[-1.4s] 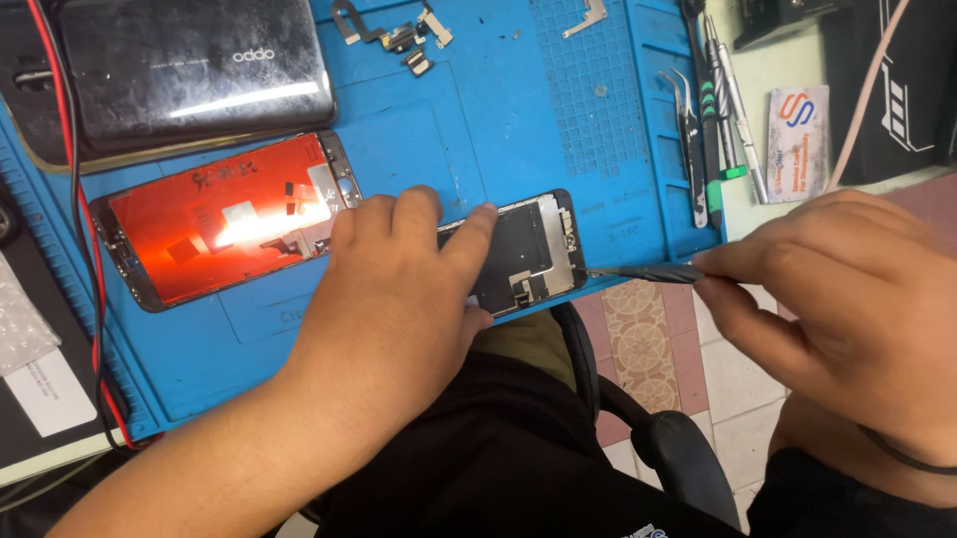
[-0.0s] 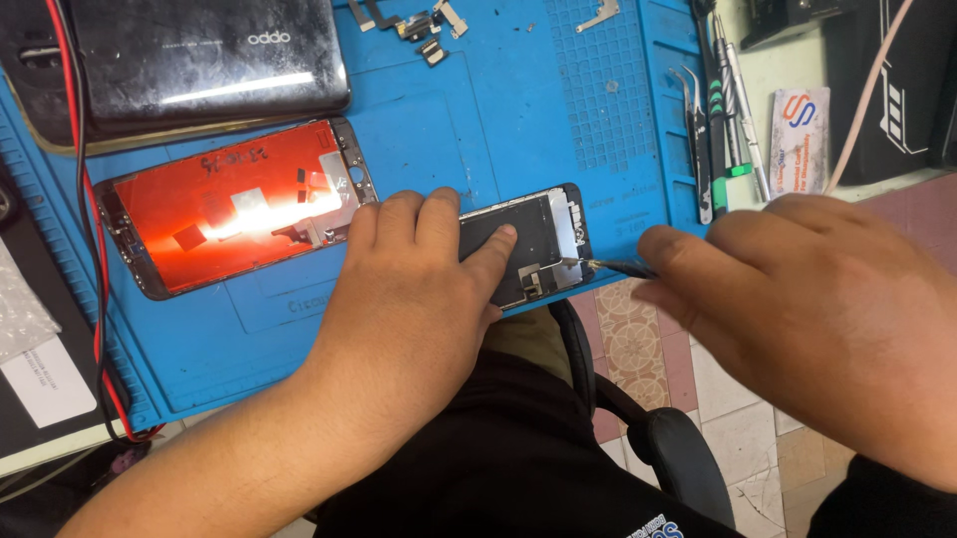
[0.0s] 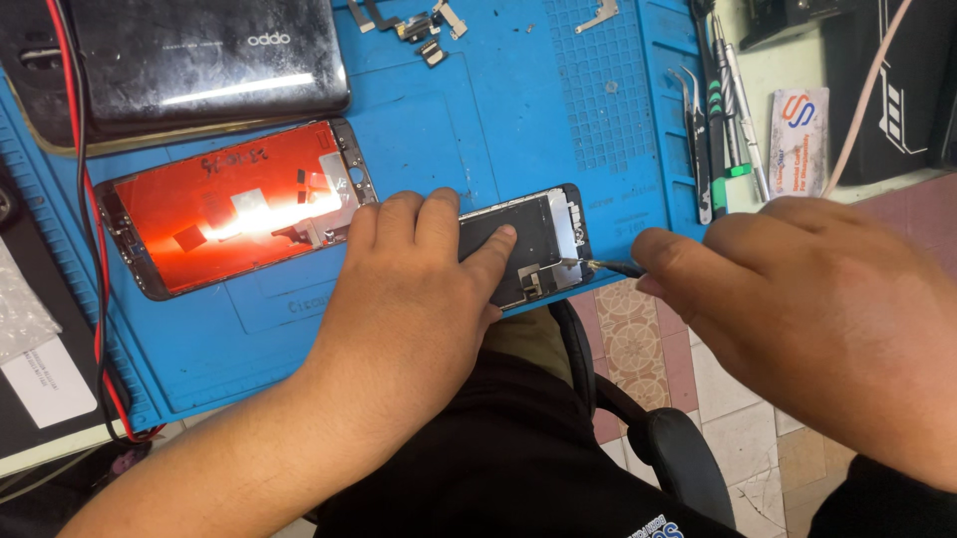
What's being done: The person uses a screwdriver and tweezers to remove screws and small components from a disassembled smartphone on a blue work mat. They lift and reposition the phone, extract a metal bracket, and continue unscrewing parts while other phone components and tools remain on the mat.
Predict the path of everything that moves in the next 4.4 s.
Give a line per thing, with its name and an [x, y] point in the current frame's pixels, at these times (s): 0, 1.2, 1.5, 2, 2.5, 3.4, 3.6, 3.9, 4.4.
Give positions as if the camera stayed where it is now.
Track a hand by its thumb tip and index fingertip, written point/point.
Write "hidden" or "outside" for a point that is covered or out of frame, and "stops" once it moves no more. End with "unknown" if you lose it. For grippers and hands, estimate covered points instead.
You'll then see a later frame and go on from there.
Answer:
silver screwdriver with black cap: [628, 269] [645, 254] [731, 227] [661, 248] [664, 254] [769, 223] stops
left hand: [491, 312]/[504, 229] [495, 305]/[509, 228] [512, 290]/[515, 227] [544, 293]/[547, 197] [556, 276]/[569, 185] [587, 146]/[650, 5] [541, 249]/[555, 109] [509, 282]/[535, 158] [509, 279]/[520, 202]
right hand: [659, 303]/[661, 244] [685, 276]/[673, 259] [738, 244]/[755, 208] [689, 253]/[704, 233] [689, 259]/[704, 239] [790, 237]/[805, 227] [799, 237]/[812, 233] [797, 228]/[810, 229] [802, 229]/[815, 230]

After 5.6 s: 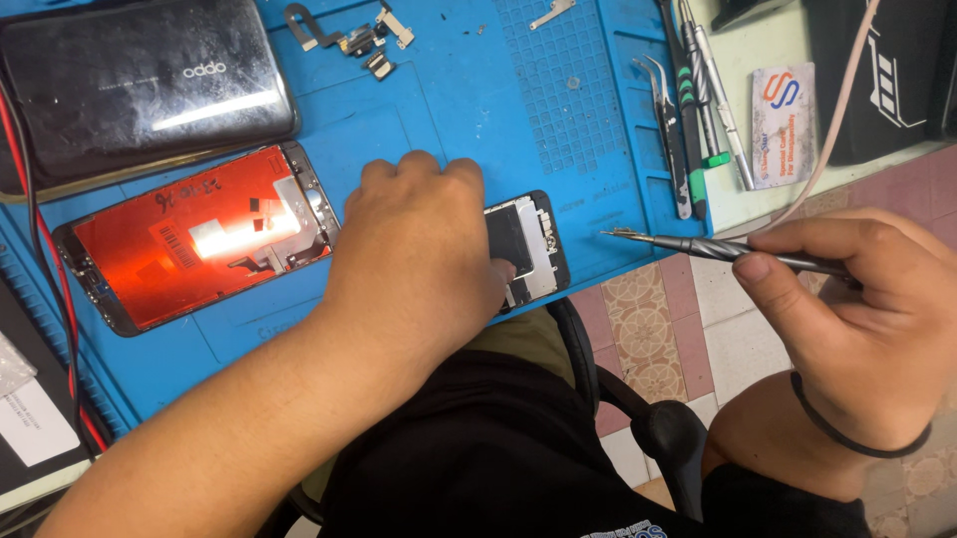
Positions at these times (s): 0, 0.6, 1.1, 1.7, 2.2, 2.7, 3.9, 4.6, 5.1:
silver screwdriver with black cap: [730, 251] [710, 175] [669, 152] [658, 130] stops
silver screwdriver with green cap: [700, 84] [700, 84] [700, 84] [692, 70] [805, 117] [634, 209] [561, 206] [660, 170] [709, 100]
black phone screen assembly: [493, 260] [468, 268] [466, 265] [466, 265] [472, 261] [473, 261] [471, 259] [514, 252] [472, 271]
left hand: [497, 275]/[467, 210] [496, 281]/[477, 216] [494, 277]/[471, 213] [492, 277]/[473, 210] [483, 279]/[517, 226] [479, 289]/[517, 217] [482, 276]/[519, 219] [512, 243]/[498, 223] [534, 131]/[520, 126]
right hand: [737, 264]/[773, 246] [699, 195]/[708, 171] [639, 182]/[658, 174] [709, 112]/[708, 83] [797, 131]/[809, 115] [645, 226]/[654, 198] [604, 224]/[594, 175] [670, 186]/[670, 143] [717, 109]/[737, 69]

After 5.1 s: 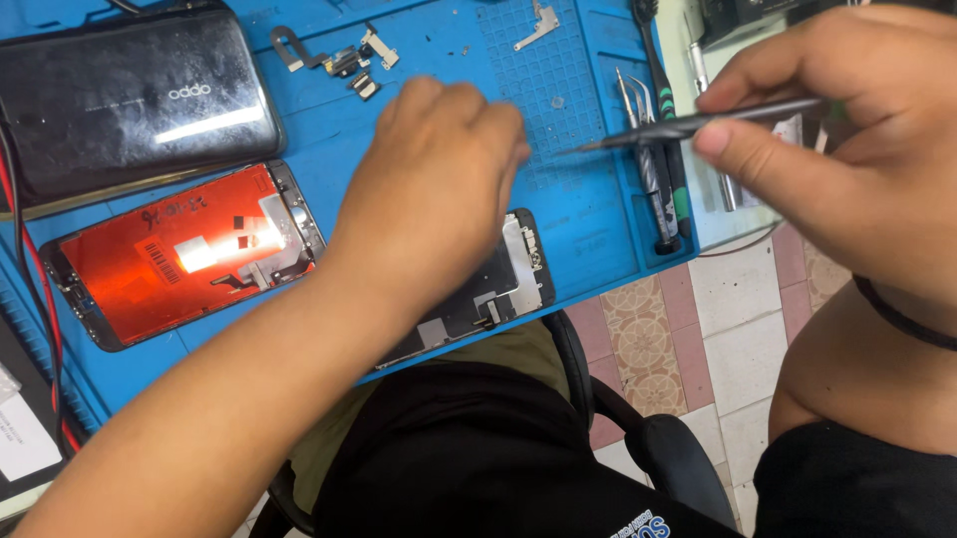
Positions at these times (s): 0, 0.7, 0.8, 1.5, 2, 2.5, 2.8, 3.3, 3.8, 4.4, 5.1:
silver screwdriver with green cap: [691, 127] [662, 215] [635, 237] [604, 249] [592, 248] [569, 248] [550, 252] [544, 257] [647, 216] [715, 158] [638, 276]
black phone screen assembly: [456, 296] [456, 296] [456, 296] [496, 285] [493, 284] [488, 284] [486, 289] [483, 298] [463, 295] stops
left hand: [520, 155]/[506, 150] [483, 186]/[476, 176] [496, 245]/[489, 206] [524, 235]/[500, 216] [525, 238]/[498, 216] [526, 236]/[499, 215] [525, 236]/[498, 212] [523, 237]/[496, 207] [510, 235]/[509, 196] [506, 137]/[513, 110] [520, 233]/[504, 161]
right hand: [699, 135]/[719, 96] [671, 226]/[687, 197] [652, 249]/[656, 222] [629, 258]/[633, 239] [622, 264]/[624, 242] [602, 270]/[624, 257] [600, 288]/[600, 252] [595, 273]/[598, 242] [644, 233]/[661, 198] [712, 177]/[738, 141] [652, 284]/[664, 263]

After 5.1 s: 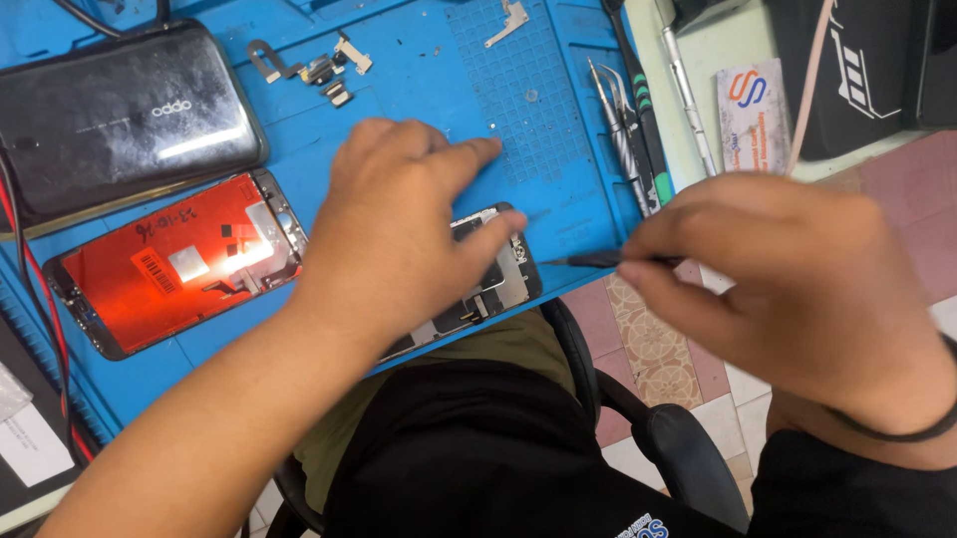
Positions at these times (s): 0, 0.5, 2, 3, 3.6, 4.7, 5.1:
silver screwdriver with green cap: [616, 259] [575, 261] [517, 269] [634, 205] [588, 241] [559, 248] [569, 246]
black phone screen assembly: [456, 287] [477, 285] [466, 291] [471, 283] [480, 284] [472, 286] [465, 302]
left hand: [506, 225]/[486, 156] [516, 235]/[488, 207] [520, 236]/[489, 208] [502, 250]/[507, 201] [509, 228]/[493, 205] [512, 228]/[493, 211] [503, 233]/[493, 207]
right hand: [634, 267]/[644, 245] [599, 269]/[606, 258] [601, 313]/[568, 302] [637, 213]/[651, 173] [593, 245]/[612, 234] [580, 259]/[592, 247] [612, 277]/[564, 275]

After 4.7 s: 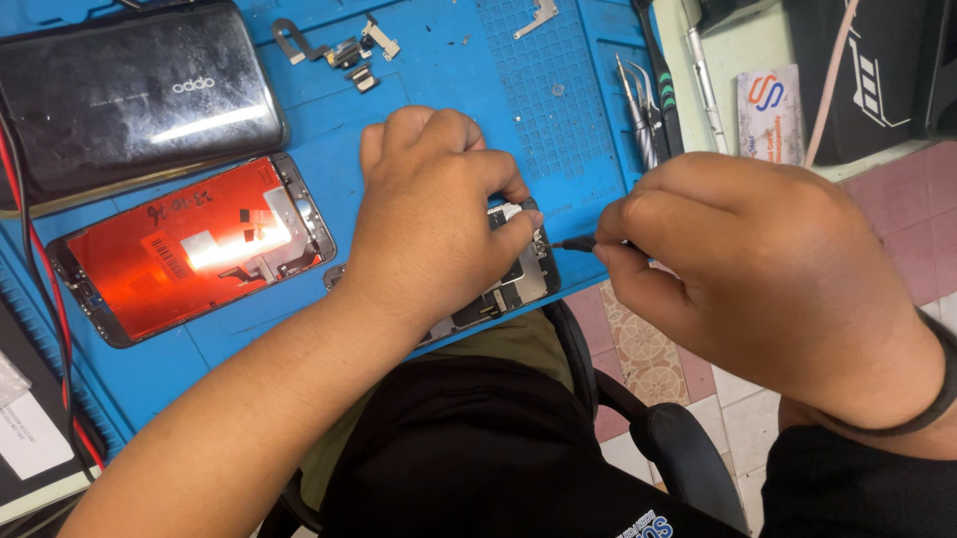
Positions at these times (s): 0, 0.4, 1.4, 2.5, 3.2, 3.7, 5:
silver screwdriver with green cap: [589, 242] [599, 241] [620, 238] [700, 198] [725, 167] [720, 187] [684, 215]
black phone screen assembly: [496, 279] [487, 295] [492, 281] [442, 279] stops
left hand: [534, 223]/[515, 204] [523, 227]/[515, 201] [534, 223]/[518, 205] [556, 227]/[552, 211] [511, 137]/[515, 103] [498, 177]/[493, 162] [542, 271]/[529, 230]
right hand: [610, 254]/[624, 242] [645, 272]/[600, 268] [653, 261]/[654, 247] [704, 224]/[728, 193] [723, 188]/[754, 157] [723, 209]/[751, 183] [687, 229]/[710, 206]

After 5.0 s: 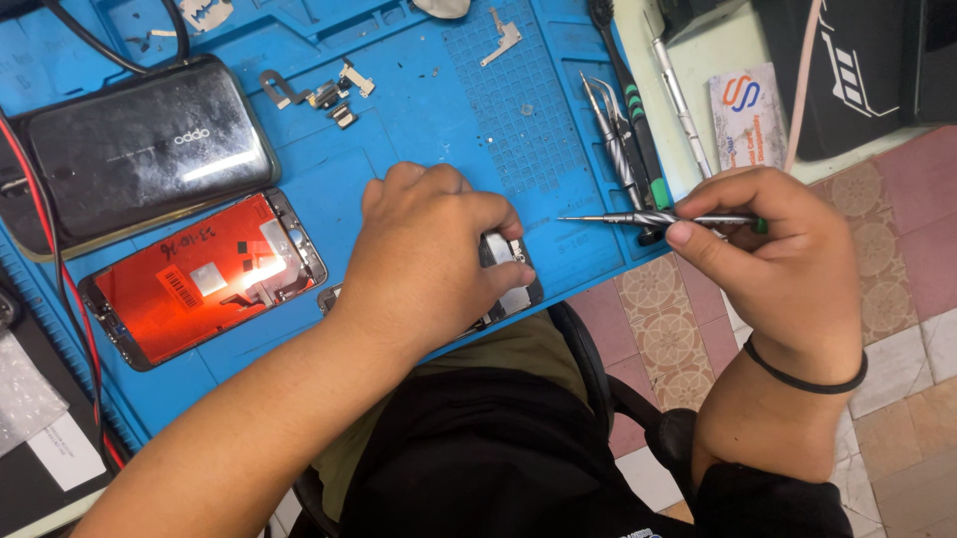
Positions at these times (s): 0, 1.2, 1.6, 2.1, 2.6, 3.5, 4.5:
silver screwdriver with green cap: [662, 220] [656, 224] [656, 225] [710, 195] [697, 136] [674, 125] [674, 125]
black phone screen assembly: [486, 291] [486, 291] [486, 291] [486, 291] [437, 294] [448, 291] [452, 289]
small narrow metal bracket: [517, 251] [473, 220] [469, 161] [471, 135] stops
left hand: [526, 282]/[510, 243] [471, 236]/[462, 213] [449, 169]/[451, 139] [446, 198]/[430, 156] [456, 352]/[429, 310] [456, 353]/[429, 243] [458, 351]/[436, 250]
right hand: [671, 233]/[692, 208] [663, 238]/[680, 212] [664, 238]/[681, 212] [729, 212]/[755, 198] [713, 187]/[709, 165] [532, 254]/[529, 232] [528, 228]/[500, 195]

